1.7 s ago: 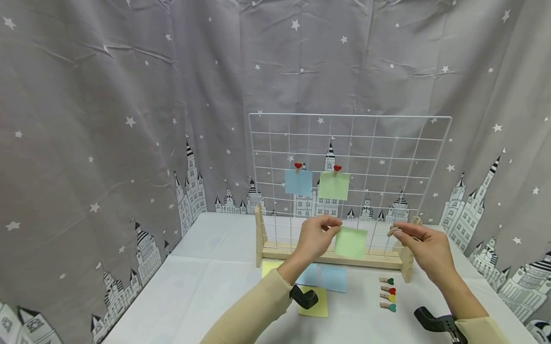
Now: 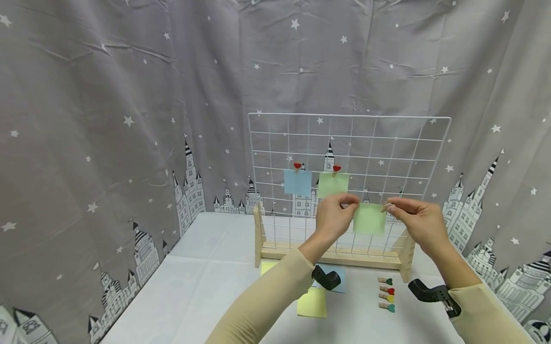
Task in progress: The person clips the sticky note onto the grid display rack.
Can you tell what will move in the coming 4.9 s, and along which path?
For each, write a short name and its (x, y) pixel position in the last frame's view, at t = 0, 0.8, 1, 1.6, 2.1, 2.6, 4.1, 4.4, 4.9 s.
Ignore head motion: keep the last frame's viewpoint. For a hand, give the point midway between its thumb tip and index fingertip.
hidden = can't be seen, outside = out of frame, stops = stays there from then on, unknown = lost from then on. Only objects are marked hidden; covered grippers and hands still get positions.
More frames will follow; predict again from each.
green sticky note: (369, 219) (373, 210) (373, 207) (374, 200) (374, 196) (374, 193) stops
wooden clip with pale heart: (386, 207) (384, 200) (383, 196) (382, 185) (380, 179) (377, 176) stops
left hand: (349, 202) (352, 193) (352, 190) (354, 183) (354, 180) stops
right hand: (377, 204) (376, 195) (374, 192) (375, 182) (373, 176) (370, 172) (365, 171) stops

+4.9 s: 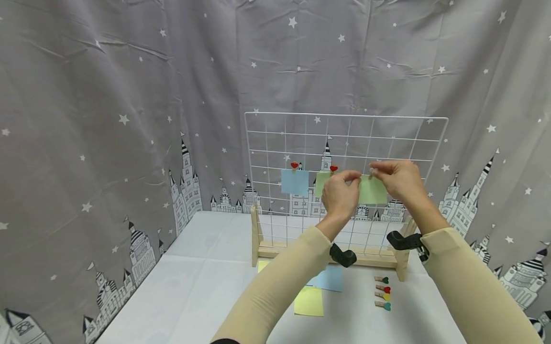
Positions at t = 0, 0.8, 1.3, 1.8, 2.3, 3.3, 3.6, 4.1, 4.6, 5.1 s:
left hand: (349, 175) (347, 178) (348, 181) (349, 182) (344, 186) (326, 194) (324, 196) (315, 200) (306, 203) (297, 206)
right hand: (361, 169) (359, 166) (359, 168) (358, 170) (359, 171) (366, 185) (367, 188) (365, 194) (365, 199) (364, 203)

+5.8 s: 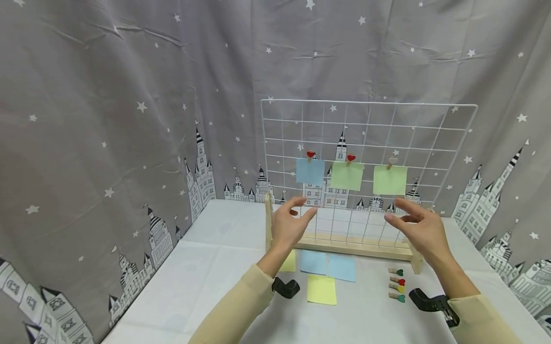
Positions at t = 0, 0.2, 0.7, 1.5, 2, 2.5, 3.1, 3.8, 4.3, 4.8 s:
left hand: (301, 204) (298, 206) (294, 208) (284, 213) (280, 219) (273, 228) (271, 232) (270, 238) (274, 244) (273, 247)
right hand: (381, 207) (381, 210) (382, 216) (383, 228) (382, 233) (383, 238) (384, 242) (385, 249) (385, 252) (387, 258)

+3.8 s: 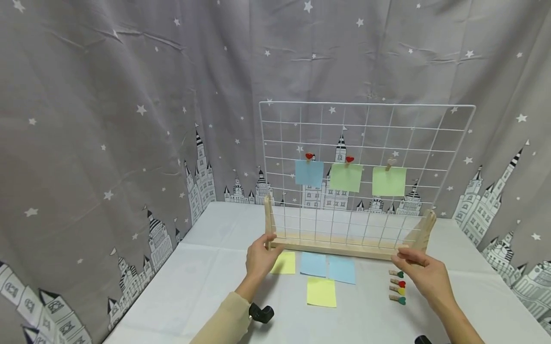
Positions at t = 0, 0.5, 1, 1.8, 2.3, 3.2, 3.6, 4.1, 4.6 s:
left hand: (270, 240) (273, 246) (273, 249) (270, 253) (271, 255) (270, 253) stops
right hand: (385, 251) (385, 254) (387, 259) (388, 265) (390, 268) (393, 273) (397, 279) (396, 284) (394, 289)

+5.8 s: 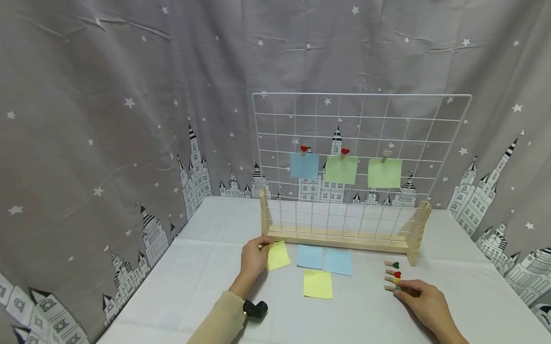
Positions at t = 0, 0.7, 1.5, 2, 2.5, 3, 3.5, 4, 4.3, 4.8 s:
yellow sticky note: (278, 255) (278, 255) (277, 254) (275, 250) (276, 249) (276, 245) (277, 241) (278, 240) (278, 237) (280, 236)
wooden clip with teal heart: (393, 289) (392, 291) (386, 283) (377, 279) (375, 276) (373, 272) (370, 265) (367, 260) (361, 256) (356, 250)
left hand: (260, 244) (259, 244) (258, 242) (257, 238) (258, 235) (258, 231) (258, 227) (260, 225) (261, 223) (262, 221)
right hand: (385, 287) (382, 288) (376, 283) (369, 279) (366, 276) (363, 271) (358, 263) (355, 255) (350, 252) (345, 247)

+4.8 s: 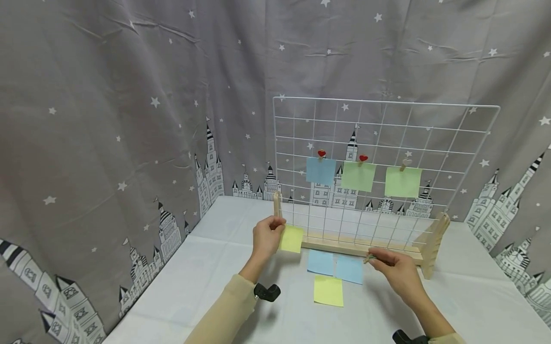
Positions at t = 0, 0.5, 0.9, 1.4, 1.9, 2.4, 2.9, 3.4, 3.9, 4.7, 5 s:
yellow sticky note: (292, 239) (293, 237) (294, 234) (295, 232) (297, 229) (300, 227) (299, 223) (299, 220) stops
wooden clip with teal heart: (369, 258) (362, 249) (353, 244) (346, 238) (342, 233) (337, 227) (328, 220) (321, 216) (315, 213) (307, 205) (305, 203)
left hand: (274, 223) (275, 223) (276, 220) (276, 218) (278, 215) (281, 213) (280, 210) (280, 208) stops
right hand: (358, 254) (350, 246) (343, 241) (336, 235) (332, 229) (327, 224) (319, 217) (312, 213) (306, 210) (298, 202) (295, 200)

